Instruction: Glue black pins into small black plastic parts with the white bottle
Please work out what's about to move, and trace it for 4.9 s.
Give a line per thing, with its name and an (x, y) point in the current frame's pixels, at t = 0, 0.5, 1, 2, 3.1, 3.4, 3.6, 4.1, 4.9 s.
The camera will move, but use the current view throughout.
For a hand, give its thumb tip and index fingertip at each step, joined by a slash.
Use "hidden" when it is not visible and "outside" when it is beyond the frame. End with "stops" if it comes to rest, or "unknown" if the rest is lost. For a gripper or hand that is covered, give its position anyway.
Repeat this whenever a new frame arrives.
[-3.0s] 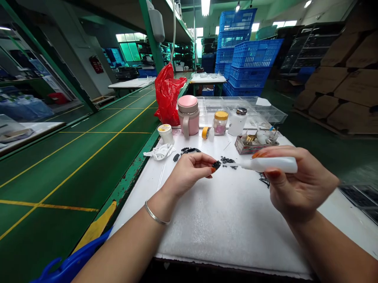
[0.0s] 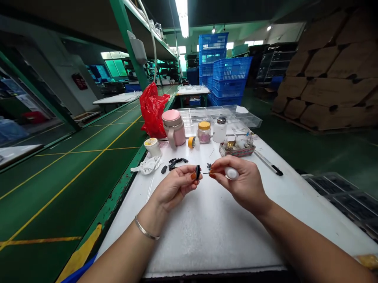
white glue bottle: (231, 173) (222, 183) (222, 171) (227, 167) (236, 155) (228, 163) (226, 168) (222, 168) (233, 155)
small black plastic part: (198, 172) (202, 176) (203, 175) (208, 172) (218, 157) (212, 171) (208, 177) (205, 172) (199, 172)
left hand: (201, 176)/(201, 171) (206, 180)/(204, 175) (205, 180)/(201, 176) (197, 171)/(197, 166) (205, 174)/(210, 175) (201, 195)/(207, 196) (202, 197)/(208, 198) (207, 177)/(208, 171) (196, 176)/(200, 172)
right hand: (212, 174)/(212, 170) (215, 175)/(211, 176) (206, 175)/(207, 176) (209, 171)/(213, 175) (219, 156)/(222, 161) (213, 171)/(216, 172) (211, 179)/(213, 178) (205, 175)/(209, 175) (226, 160)/(230, 154)

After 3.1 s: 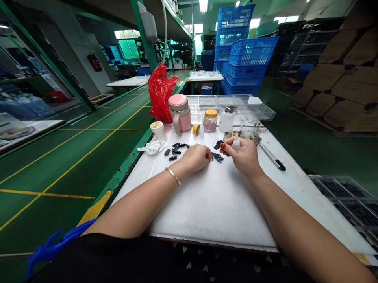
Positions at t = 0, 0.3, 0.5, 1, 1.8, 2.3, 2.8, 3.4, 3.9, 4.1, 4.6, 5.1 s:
white glue bottle: (236, 144) (227, 150) (223, 154) (220, 155) (231, 142) (225, 145) stops
small black plastic part: (219, 145) (209, 156) (205, 161) (203, 156) (198, 157) stops
left hand: (205, 160)/(210, 162) (197, 178)/(203, 180) (198, 180)/(204, 182) (203, 161)/(206, 156) (194, 159)/(199, 157) stops
right hand: (219, 143)/(222, 149) (210, 156)/(214, 158) (207, 163)/(210, 163) (202, 158)/(207, 160) (223, 146)/(229, 141) (219, 147)/(222, 146) stops

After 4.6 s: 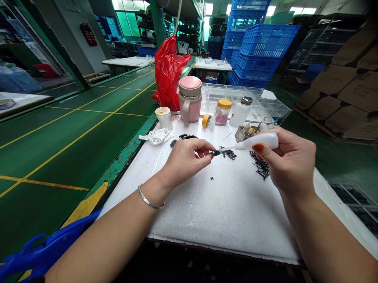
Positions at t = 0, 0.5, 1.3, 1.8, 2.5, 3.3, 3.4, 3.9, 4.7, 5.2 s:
white glue bottle: (259, 142) (260, 142) (262, 141) (257, 136) (256, 139) (257, 139) (258, 139) (264, 134) (242, 155) (243, 154)
left hand: (210, 156)/(217, 153) (210, 156)/(217, 153) (209, 155)/(216, 153) (212, 155)/(216, 151) (211, 155)/(216, 152) (211, 155)/(216, 152) (211, 155)/(216, 152) (214, 155)/(216, 151) (221, 157)/(216, 156) (224, 157)/(220, 156)
right hand: (248, 146)/(252, 142) (249, 144)/(252, 142) (254, 143)/(256, 141) (256, 135)/(255, 130) (250, 141)/(250, 137) (252, 139)/(252, 137) (253, 138)/(253, 137) (250, 143)/(258, 129) (222, 155)/(223, 159) (221, 154)/(224, 161)

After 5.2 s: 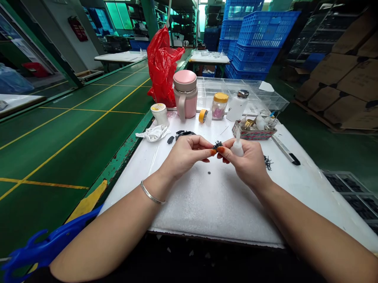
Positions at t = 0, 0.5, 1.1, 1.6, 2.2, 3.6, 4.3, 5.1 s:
white glue bottle: (237, 147) (255, 138) (250, 143) (248, 147) (245, 150) (236, 156) (227, 160) (231, 158)
small black plastic part: (217, 146) (231, 141) (223, 150) (222, 153) (219, 156) (214, 160) stops
tiny round black piece: (209, 173) (210, 165) (213, 152) (209, 144) (207, 145) (214, 154) hidden hidden
left hand: (219, 151)/(215, 150) (208, 172)/(212, 171) (213, 151)/(207, 150) (209, 144)/(203, 145) (210, 146)/(206, 145) (217, 154)/(209, 154) (217, 157)/(209, 155) (217, 153)/(210, 154)
right hand: (216, 148)/(220, 155) (232, 137)/(236, 146) (225, 148)/(229, 155) (224, 150)/(228, 158) (221, 153)/(226, 162) (215, 158)/(224, 168) (217, 160)/(221, 166) (216, 158)/(224, 167)

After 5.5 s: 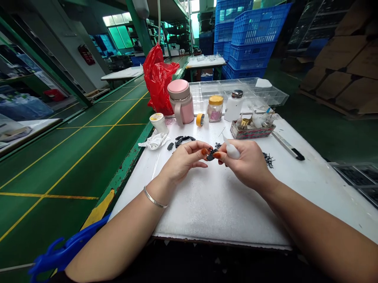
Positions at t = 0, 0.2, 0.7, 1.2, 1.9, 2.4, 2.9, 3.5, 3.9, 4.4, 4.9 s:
white glue bottle: (232, 150) (231, 151) (231, 153) (230, 153) (230, 153) (230, 153) (230, 151) (232, 151) (234, 149) (230, 153) (223, 159)
crumpled white cloth: (155, 141) (155, 141) (155, 141) (155, 141) (155, 141) (155, 141) (155, 141) (155, 141) (158, 137) (201, 153) (201, 155)
left hand: (211, 150)/(211, 150) (214, 156)/(209, 153) (212, 154)/(207, 151) (212, 155)/(208, 152) (211, 155)/(208, 152) (211, 154)/(209, 152) (212, 156)/(209, 155) (161, 126)/(161, 123) (155, 136)/(155, 137) (206, 148)/(205, 144) (203, 157)/(206, 154)
right hand: (213, 152)/(220, 162) (215, 153)/(217, 159) (215, 154)/(216, 158) (213, 155)/(215, 158) (213, 155)/(216, 158) (213, 154)/(214, 158) (210, 157)/(213, 161) (214, 155)/(216, 161) (215, 154)/(217, 158) (215, 156)/(215, 160) (213, 159)/(215, 165)

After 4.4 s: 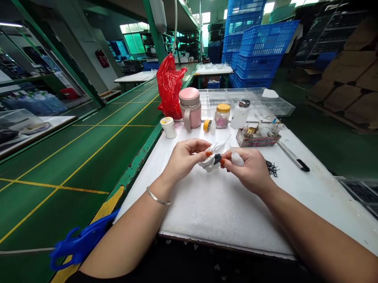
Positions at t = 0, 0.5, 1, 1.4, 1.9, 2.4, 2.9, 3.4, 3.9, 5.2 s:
white glue bottle: (237, 159) (230, 164) (230, 164) (233, 159) (241, 154) (241, 155) (237, 156) (236, 161) (236, 158) (296, 113)
small black plastic part: (217, 159) (215, 163) (216, 162) (217, 160) (219, 159) (218, 159) (217, 157) (218, 158) (218, 158) (210, 152)
crumpled white cloth: (210, 156) (209, 159) (209, 158) (211, 157) (180, 141) (156, 142) stops
left hand: (215, 153)/(214, 149) (210, 161)/(214, 159) (211, 159)/(214, 158) (206, 154)/(213, 151) (171, 132)/(175, 127) (182, 138)/(187, 133) (220, 163)/(220, 152) (220, 163)/(219, 155) (221, 163)/(219, 156) (209, 151)/(208, 142)
right hand: (223, 161)/(222, 164) (220, 164)/(222, 169) (220, 163)/(221, 168) (223, 162)/(222, 166) (221, 160)/(224, 164) (221, 160)/(224, 164) (219, 161)/(222, 167) (221, 162)/(222, 167) (218, 163)/(221, 168) (280, 119)/(279, 117)

